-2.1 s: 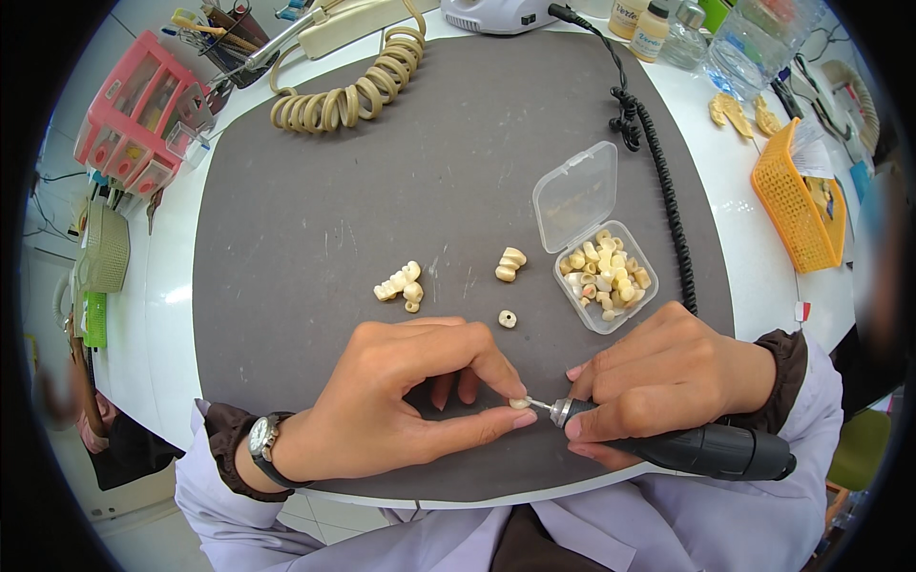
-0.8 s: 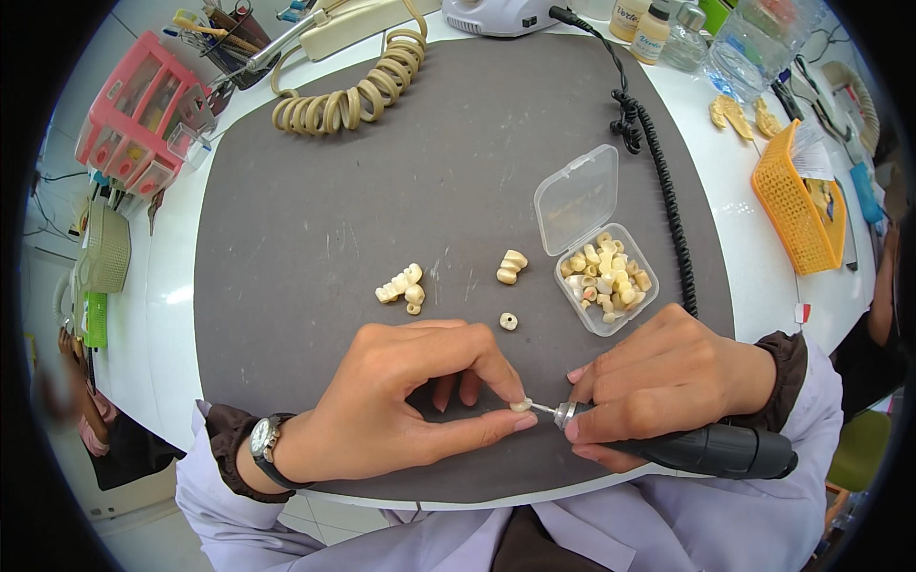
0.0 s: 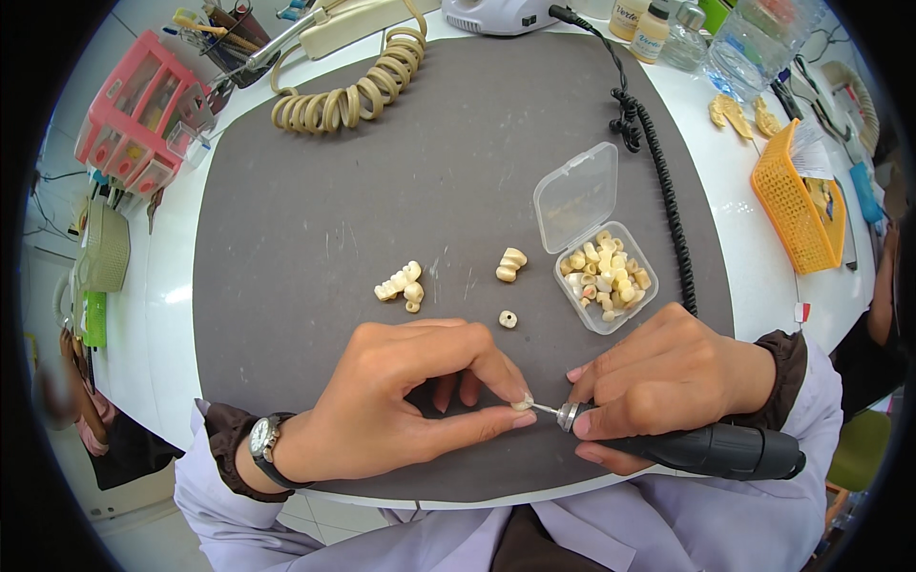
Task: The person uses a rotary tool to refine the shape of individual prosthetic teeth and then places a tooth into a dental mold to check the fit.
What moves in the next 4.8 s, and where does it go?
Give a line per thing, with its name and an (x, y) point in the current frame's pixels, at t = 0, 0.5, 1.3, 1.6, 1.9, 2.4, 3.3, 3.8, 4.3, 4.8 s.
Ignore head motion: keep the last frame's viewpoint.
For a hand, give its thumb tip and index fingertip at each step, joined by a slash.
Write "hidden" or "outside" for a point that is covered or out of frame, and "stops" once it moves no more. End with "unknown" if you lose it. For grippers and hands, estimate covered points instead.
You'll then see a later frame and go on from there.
black rotary tool: (693, 446) (694, 446) (692, 447) (694, 449) (692, 447) (689, 449) (674, 449) (687, 446) (688, 448) (681, 448)
small ivory prosthetic tooth: (522, 403) (523, 398) (524, 403) (521, 394) (521, 397) (522, 399) (521, 402) (518, 395) (512, 386) (519, 397)
left hand: (519, 419)/(499, 405) (516, 413)/(499, 406) (518, 418)/(500, 410) (514, 411)/(490, 399) (518, 415)/(490, 404) (520, 417)/(492, 405) (520, 420)/(495, 415) (517, 414)/(485, 413) (511, 402)/(502, 380) (517, 411)/(505, 389)

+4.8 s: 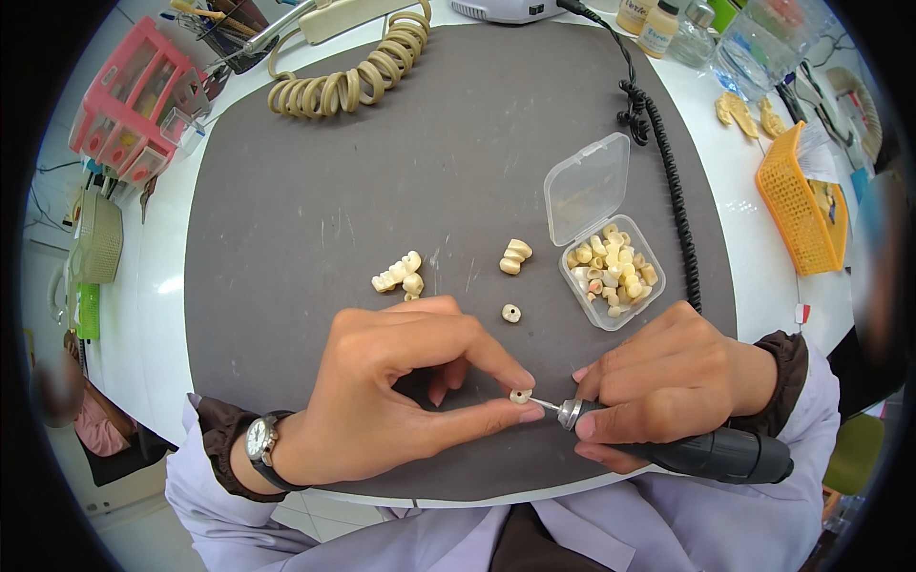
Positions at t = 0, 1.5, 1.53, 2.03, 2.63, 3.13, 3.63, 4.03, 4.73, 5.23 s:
black rotary tool: (686, 449) (698, 439) (703, 437) (709, 412) (703, 411) (700, 413) (697, 415) (707, 440) (703, 440) (692, 445)
small ivory prosthetic tooth: (521, 395) (520, 389) (521, 388) (522, 389) (507, 375) (496, 364) (504, 383) (512, 401) (525, 391) (529, 390)
left hand: (518, 409)/(507, 387) (513, 406)/(510, 385) (514, 406)/(511, 384) (513, 407)/(523, 383) (504, 386)/(523, 367) (499, 400)/(516, 357) (495, 386)/(509, 367) (512, 421)/(520, 387) (519, 372)/(518, 370) (517, 378)/(512, 376)
right hand: (591, 435)/(585, 424) (591, 429)/(597, 410) (593, 428)/(600, 405) (604, 411)/(635, 362) (594, 412)/(616, 373) (595, 398)/(623, 361) (588, 411)/(614, 381) (599, 439)/(608, 417) (603, 430)/(621, 420) (592, 430)/(602, 432)

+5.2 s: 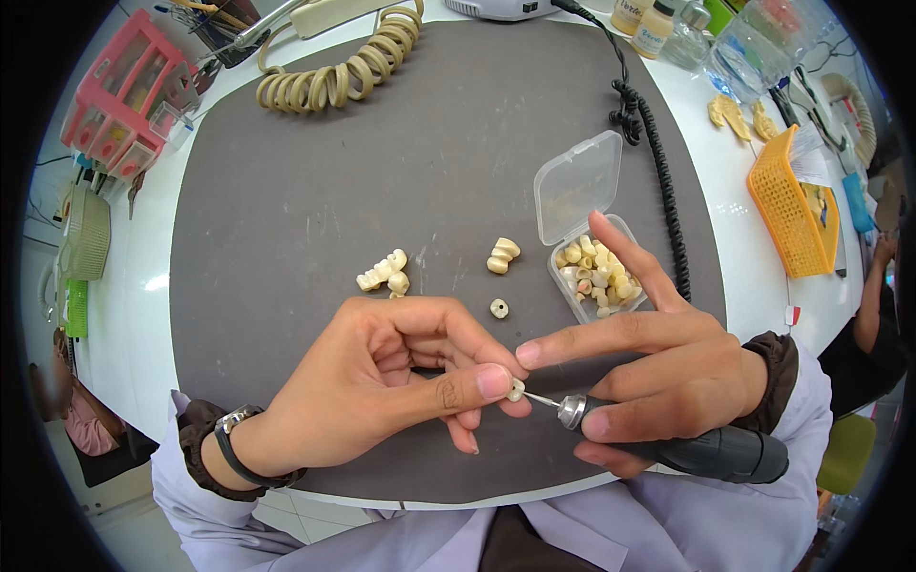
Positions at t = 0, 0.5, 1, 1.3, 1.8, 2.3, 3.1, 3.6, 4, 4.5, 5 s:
small ivory prosthetic tooth: (515, 389) (520, 397) (523, 400) (524, 399) (526, 399) (528, 397) (527, 404) (532, 406) (530, 389) (516, 375) (519, 357)
left hand: (503, 377)/(498, 375) (506, 386)/(501, 384) (510, 386)/(507, 384) (512, 384)/(510, 382) (510, 385)/(513, 383) (508, 386)/(514, 381) (511, 393)/(519, 385) (515, 403)/(528, 383) (507, 408)/(530, 369) (502, 384)/(496, 352) (502, 365)/(499, 326)
right hand: (579, 430)/(590, 433) (578, 429)/(581, 437) (575, 433)/(586, 440) (573, 445)/(587, 442) (576, 442)/(588, 442) (582, 444)/(593, 438) (583, 447)/(590, 439) (581, 448)/(595, 444) (604, 421)/(611, 403) (583, 433)/(586, 421) (582, 435)/(589, 424)

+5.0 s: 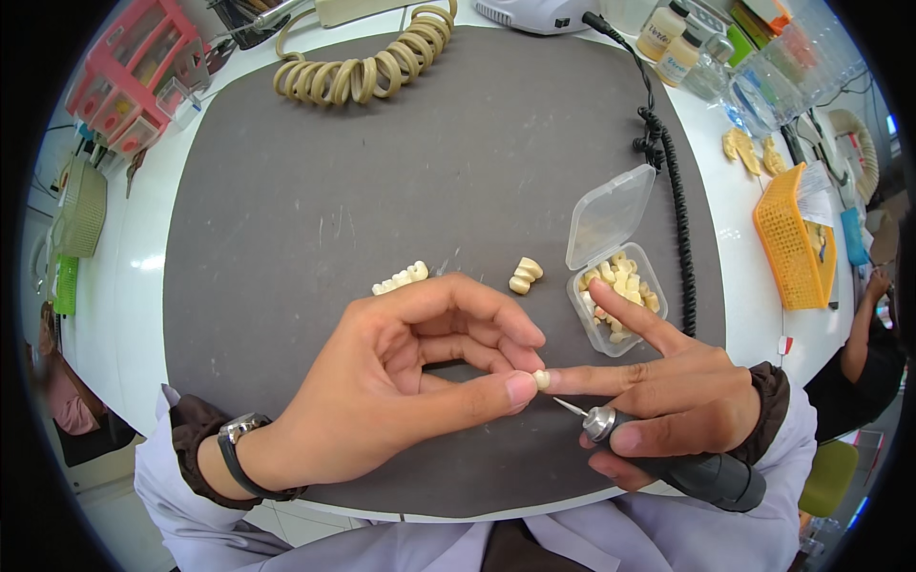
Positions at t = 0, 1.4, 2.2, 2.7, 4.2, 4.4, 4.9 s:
black rotary tool: (681, 465) (696, 444) (687, 463) (682, 464) (676, 466) (689, 464) (688, 466)
small ivory prosthetic tooth: (541, 379) (516, 380) (516, 400) (514, 402) (517, 400) (518, 405) (521, 411)
left hand: (525, 387)/(521, 348) (507, 403)/(520, 369) (505, 420)/(518, 380) (504, 424)/(507, 386) (517, 418)/(510, 387) (515, 420)/(510, 391) (516, 426)/(510, 401)
right hand: (590, 454)/(606, 446) (591, 425)/(622, 405) (575, 456)/(592, 457) (583, 446)/(604, 445) (578, 440)/(602, 438) (582, 446)/(605, 442) (587, 445)/(605, 448)

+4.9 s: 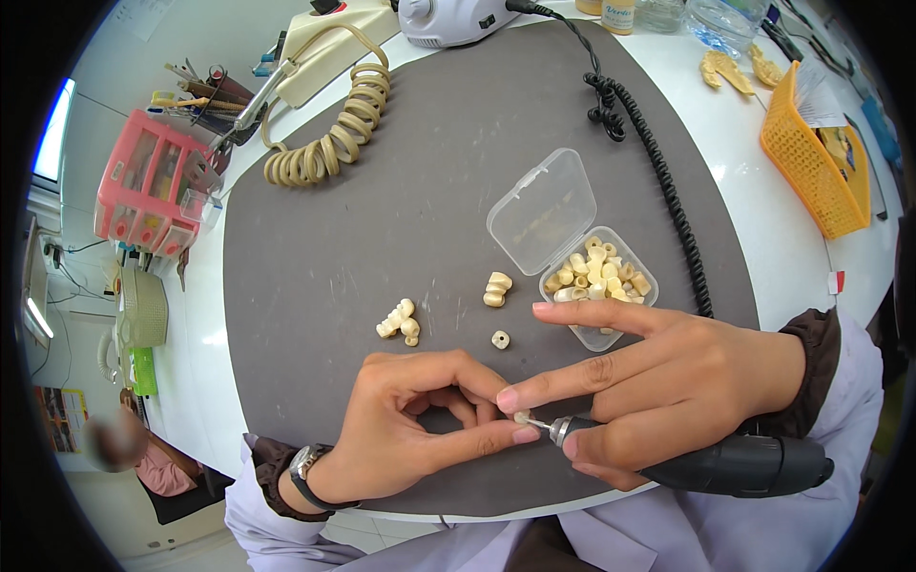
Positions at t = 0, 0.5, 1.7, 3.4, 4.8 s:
black rotary tool: (698, 460) (698, 461) (704, 460) (709, 457) (720, 420)
right hand: (581, 445)/(602, 446) (581, 455)/(601, 451) (581, 442)/(620, 446) (583, 442)/(608, 442) (590, 421)/(602, 393)

